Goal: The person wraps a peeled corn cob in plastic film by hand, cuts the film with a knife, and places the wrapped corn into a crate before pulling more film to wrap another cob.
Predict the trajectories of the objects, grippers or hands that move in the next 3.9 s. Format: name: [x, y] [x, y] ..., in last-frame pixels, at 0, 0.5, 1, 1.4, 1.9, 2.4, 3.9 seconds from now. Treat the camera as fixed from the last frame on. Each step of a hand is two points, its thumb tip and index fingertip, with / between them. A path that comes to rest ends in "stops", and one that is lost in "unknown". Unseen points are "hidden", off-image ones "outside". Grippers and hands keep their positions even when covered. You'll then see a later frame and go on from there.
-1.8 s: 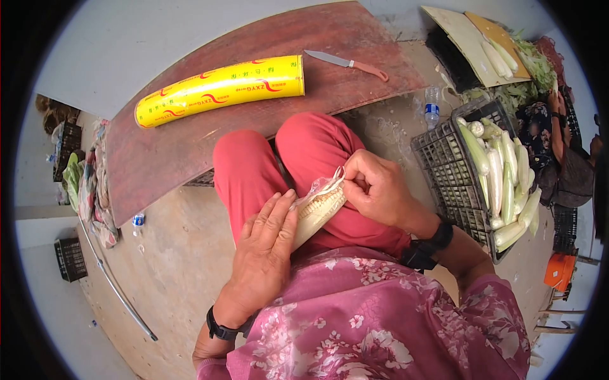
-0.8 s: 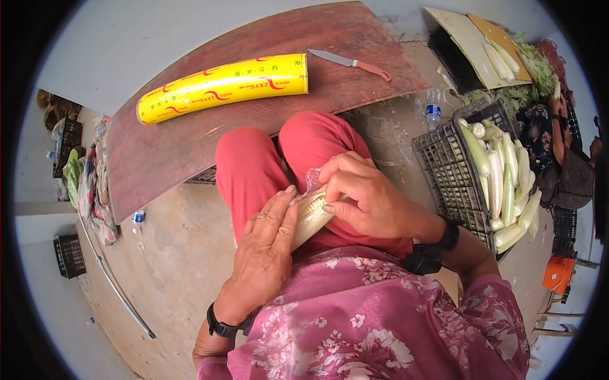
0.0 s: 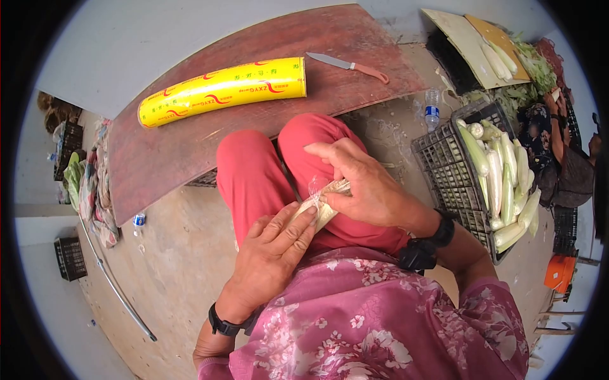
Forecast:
left hand: [297, 248]/[313, 224] [298, 252]/[314, 227] [303, 248]/[319, 221] [305, 248]/[328, 221] [303, 244]/[318, 219] [308, 248]/[318, 230] [305, 250]/[316, 234]
right hand: [332, 191]/[314, 149] [330, 198]/[329, 191] [352, 187]/[355, 184] [356, 188]/[359, 184] [375, 199]/[382, 198] [373, 205]/[375, 206] [329, 227]/[333, 220]

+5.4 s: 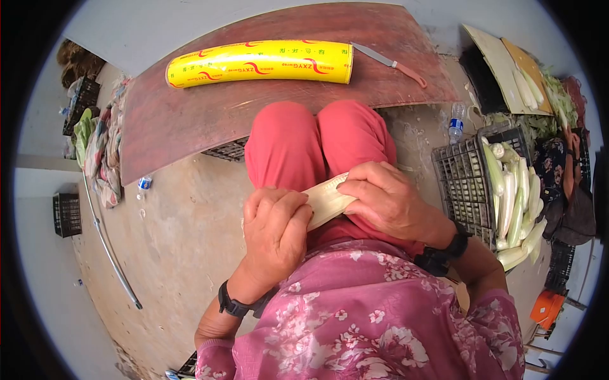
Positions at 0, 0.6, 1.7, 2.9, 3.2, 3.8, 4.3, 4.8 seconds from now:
corn cob in clear plastic film: [323, 200] [324, 201] [314, 211] [307, 210] [309, 208] [313, 207] [312, 206] [314, 201]
left hand: [307, 222]/[307, 207] [311, 234]/[313, 224] [307, 238]/[316, 229] [292, 236]/[281, 235] [308, 233]/[289, 230] [293, 254]/[290, 253] [291, 250]/[295, 238] [288, 248]/[291, 236]
right hand: [350, 209]/[343, 190] [353, 207]/[350, 204] [336, 223]/[317, 192] [328, 195]/[313, 179] [328, 196]/[312, 179] [329, 196]/[313, 180] [328, 196]/[313, 179] [335, 208]/[312, 178]

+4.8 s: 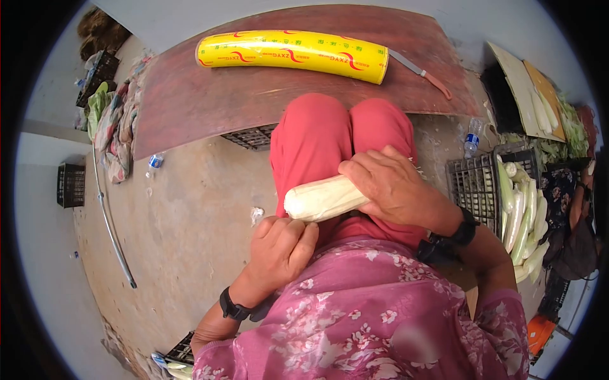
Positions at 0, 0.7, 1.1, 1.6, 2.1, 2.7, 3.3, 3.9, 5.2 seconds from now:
corn cob in clear plastic film: [341, 194] [336, 195] [336, 196] [336, 198] [336, 198] [335, 195] [341, 204] [345, 208] [325, 196]
left hand: [308, 239]/[314, 227] [279, 221]/[295, 225] [299, 236]/[305, 250] [303, 250]/[306, 266] [300, 262]/[297, 272] [292, 260]/[295, 269] [289, 234]/[289, 242] [296, 232]/[299, 211] [265, 221]/[252, 138]
right hand: [359, 204]/[343, 170] [360, 204]/[341, 170] [360, 205]/[341, 170] [360, 206]/[338, 171] [360, 208]/[338, 173] [358, 206]/[340, 171] [360, 223]/[344, 183] [364, 235]/[350, 190] [338, 232]/[323, 175]

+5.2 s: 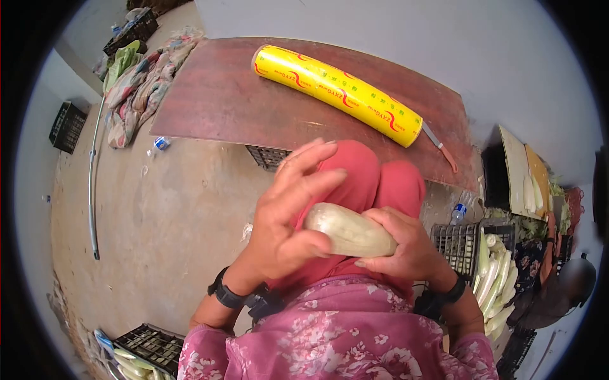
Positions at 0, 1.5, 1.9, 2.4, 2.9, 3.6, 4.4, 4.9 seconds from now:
corn cob in clear plastic film: [358, 234] [347, 244] [348, 243] [348, 244] [346, 245] [346, 245] [356, 243] [357, 242]
left hand: [343, 244]/[337, 171] [329, 259]/[335, 225] [328, 260]/[335, 224] [329, 259]/[338, 225] [326, 261]/[337, 224] [331, 259]/[339, 223] [329, 256]/[348, 244] [331, 261]/[350, 251]
right hand: [360, 266]/[362, 216] [374, 244]/[371, 234] [378, 241]/[375, 231] [370, 246]/[368, 239] [366, 244]/[365, 237] [365, 243]/[364, 235] [388, 246]/[386, 240] [384, 242]/[382, 236]

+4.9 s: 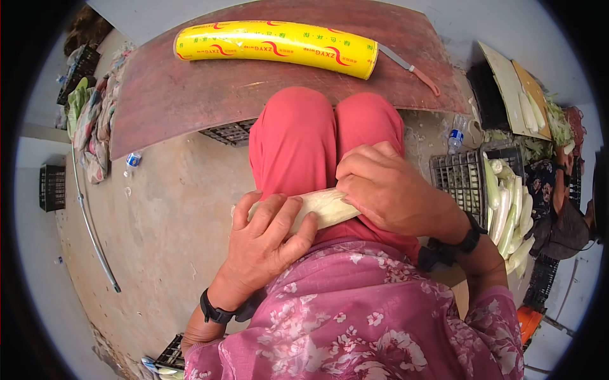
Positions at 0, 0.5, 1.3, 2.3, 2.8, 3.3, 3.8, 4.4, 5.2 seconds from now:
left hand: [299, 234]/[313, 220] [302, 234]/[317, 224] [300, 232]/[314, 219] [308, 235]/[330, 209] [308, 238]/[336, 214] stops
right hand: [354, 199]/[349, 192] [353, 202]/[347, 191] [345, 204]/[341, 195] [350, 209]/[340, 197] [353, 199]/[350, 194] [348, 200]/[344, 191] [342, 201]/[340, 192] [343, 205]/[339, 196] [352, 199]/[349, 194]

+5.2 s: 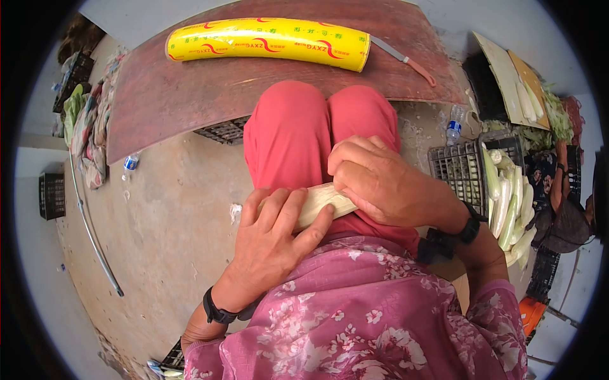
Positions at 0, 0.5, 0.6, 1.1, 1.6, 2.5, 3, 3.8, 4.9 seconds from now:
corn cob in clear plastic film: [318, 201] [317, 204] [316, 204] [321, 204] [330, 203] [336, 202] [335, 203] [337, 202] [332, 204]
right hand: [348, 193]/[345, 188] [342, 202]/[330, 187] [342, 201]/[330, 186] [350, 213]/[341, 200] [362, 213]/[359, 196] [374, 199]/[376, 191] [374, 199]/[373, 193] [374, 205]/[375, 198] [356, 207]/[349, 193]

